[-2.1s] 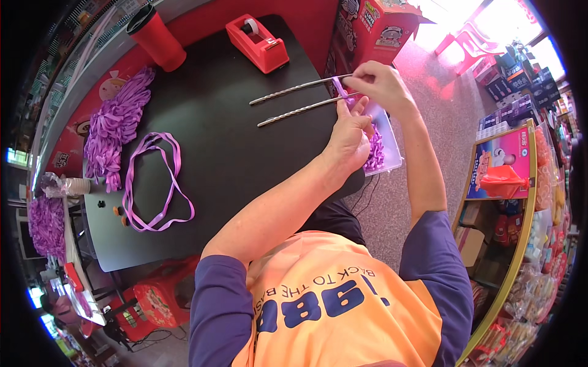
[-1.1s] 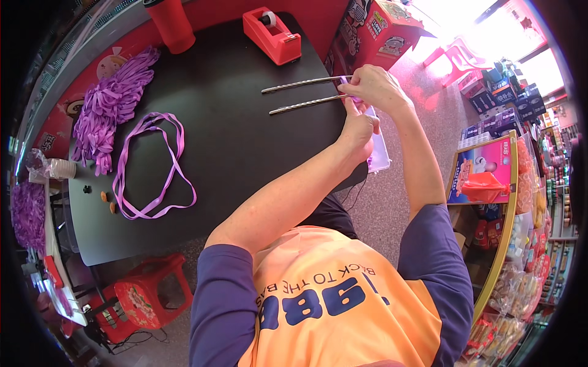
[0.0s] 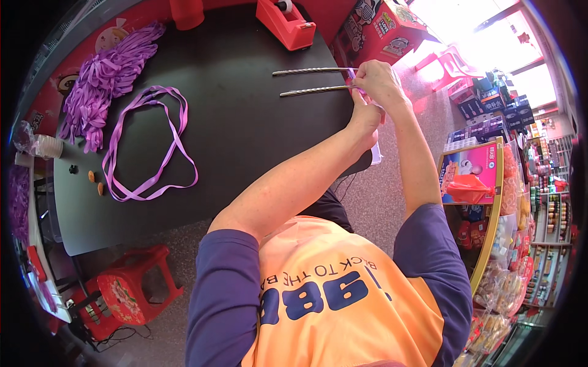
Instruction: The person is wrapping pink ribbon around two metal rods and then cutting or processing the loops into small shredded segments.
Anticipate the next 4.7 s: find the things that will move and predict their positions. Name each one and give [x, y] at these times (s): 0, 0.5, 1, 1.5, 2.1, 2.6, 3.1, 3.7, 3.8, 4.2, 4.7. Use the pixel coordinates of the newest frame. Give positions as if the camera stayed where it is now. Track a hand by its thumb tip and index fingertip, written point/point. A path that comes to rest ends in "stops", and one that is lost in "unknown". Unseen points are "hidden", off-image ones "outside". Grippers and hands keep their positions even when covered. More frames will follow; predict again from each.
purple ribbon loop: [355, 79] [354, 79] [356, 81] [357, 81] [349, 86] [376, 107] hidden hidden hidden hidden hidden
purple ribbon loop: [149, 144] [149, 144] [149, 144] [149, 144] [149, 144] [149, 144] [149, 144] [149, 144] [149, 144] [163, 136] [212, 289]
purple ribbon loop: [145, 141] [145, 141] [145, 141] [145, 141] [145, 141] [145, 141] [145, 141] [145, 141] [145, 141] [159, 132] [152, 236]
left hand: [387, 108]/[361, 81] [389, 104]/[368, 81] [385, 114]/[370, 86] [385, 111]/[373, 85] [329, 92]/[328, 66] [326, 98]/[324, 71] [328, 95]/[337, 70] [369, 174]/[358, 165] [380, 173]/[372, 164] [378, 164]/[378, 157] [383, 175]/[383, 172]
right hand: [358, 83]/[362, 80] [358, 78]/[361, 78] [359, 76]/[364, 79] [352, 76]/[349, 82] [342, 72]/[337, 73] [375, 98]/[373, 102] [387, 98]/[384, 94] [190, 80]/[188, 77] [168, 72]/[167, 67] [161, 78]/[165, 73] [263, 332]/[255, 329]

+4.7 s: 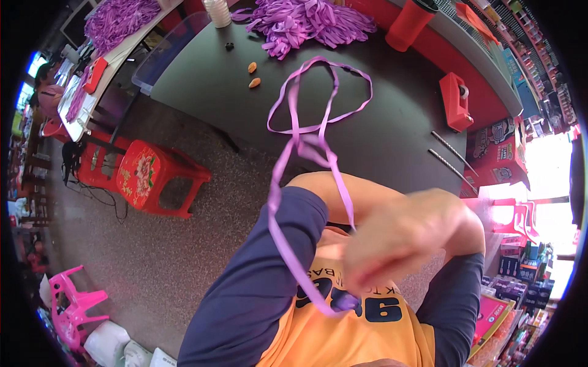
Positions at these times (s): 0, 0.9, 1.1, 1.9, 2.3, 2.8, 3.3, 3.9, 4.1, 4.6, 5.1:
purple ribbon loop: [308, 234] [456, 286] [459, 303] [470, 180] [461, 178] [451, 168] [446, 171] [428, 177] [426, 177] [430, 178] [409, 175]
purple ribbon loop: [308, 156] [324, 217] [318, 186] [367, 101] stops
left hand: [442, 250]/[441, 249] [322, 219]/[320, 226] [337, 215]/[339, 224] [461, 172]/[459, 158] [469, 154]/[468, 149] [459, 158]/[458, 154] stops
right hand: [368, 283]/[361, 278] [496, 298]/[493, 300] [489, 295]/[486, 298] [476, 172]/[473, 170] [465, 173]/[464, 171] [453, 169]/[451, 166] [449, 164]/[447, 157] [408, 200]/[407, 197] [402, 202]/[400, 200] [416, 199]/[416, 197] [416, 186]/[413, 183]

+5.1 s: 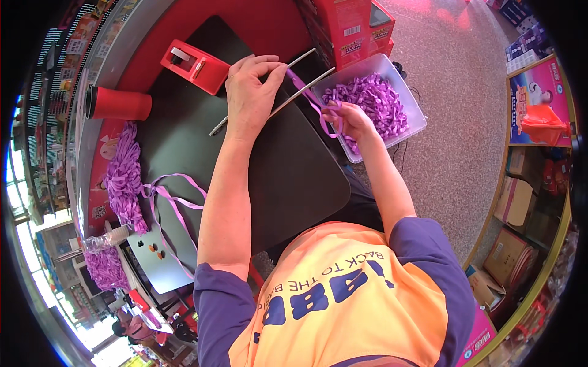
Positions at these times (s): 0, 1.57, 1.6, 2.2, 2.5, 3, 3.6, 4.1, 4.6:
purple ribbon loop: [317, 104] [302, 99] [305, 98] [307, 100] [310, 104] [346, 130] [299, 33] [291, 35] [317, 74]
right hand: [331, 105]/[328, 106] [327, 128]/[332, 124] [327, 129]/[332, 124] [340, 140]/[338, 138] [343, 142]/[341, 140] [404, 197]/[402, 194] unknown

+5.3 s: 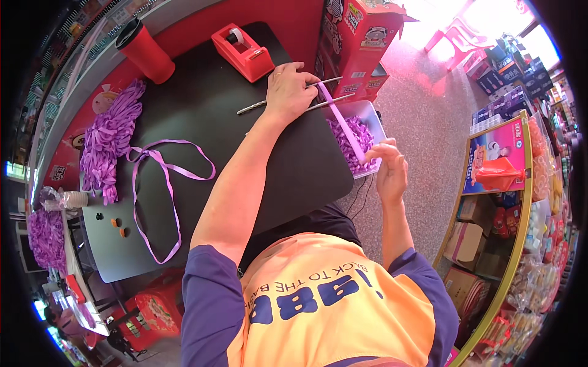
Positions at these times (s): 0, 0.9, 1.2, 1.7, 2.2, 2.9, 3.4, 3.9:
purple ribbon loop: [341, 121] [327, 93] stops
left hand: [312, 88]/[317, 82] [315, 90]/[313, 83] [315, 90]/[314, 83] [313, 87]/[314, 76] [336, 90]/[348, 102] [306, 86]/[342, 88] [329, 90]/[351, 83] [334, 90]/[357, 83]
right hand: [404, 156]/[373, 147] [338, 61]/[313, 68] [359, 98]/[333, 98] [365, 91]/[348, 100] [355, 83]/[345, 93] [354, 79]/[353, 80] [262, 32]/[267, 36] [257, 35]/[263, 39]

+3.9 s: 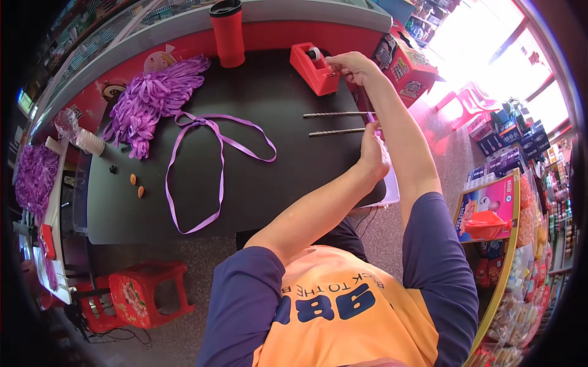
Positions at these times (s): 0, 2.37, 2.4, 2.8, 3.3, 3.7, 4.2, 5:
left hand: [379, 120]/[395, 119] [391, 133]/[385, 129] [391, 133]/[385, 129] [391, 142]/[370, 126] [394, 143]/[381, 126] stops
right hand: [325, 60]/[329, 65] [396, 137]/[393, 135] [397, 137]/[394, 135] [389, 117]/[387, 115] [372, 119]/[370, 115] [369, 123]/[373, 119] [383, 107]/[382, 114] [371, 126]/[362, 122]

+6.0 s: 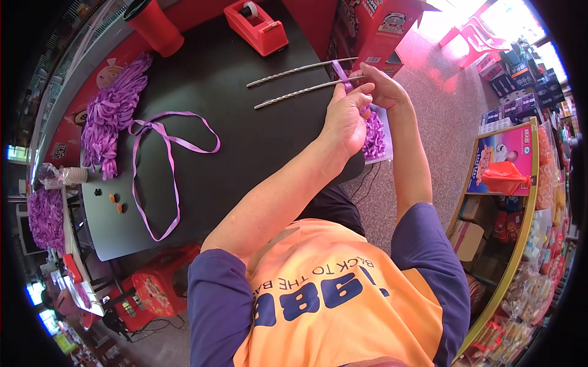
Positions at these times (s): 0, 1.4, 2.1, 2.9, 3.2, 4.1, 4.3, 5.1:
purple ribbon loop: [179, 131] [179, 131] [179, 131] [179, 131] [179, 131] [179, 131] [179, 131] [192, 112]
left hand: [370, 98]/[362, 78] [378, 106]/[364, 77] [381, 107]/[363, 76] [382, 103]/[378, 86] [349, 99]/[351, 73] [335, 96]/[326, 66] [341, 92]/[335, 85] [305, 81]/[315, 79]
right hand: [363, 63]/[355, 73] [359, 63]/[362, 64] [351, 66]/[351, 68] [349, 61]/[354, 69] [336, 60]/[332, 61] [381, 88]/[383, 82] [373, 38]/[374, 37] [162, 115]/[168, 108]

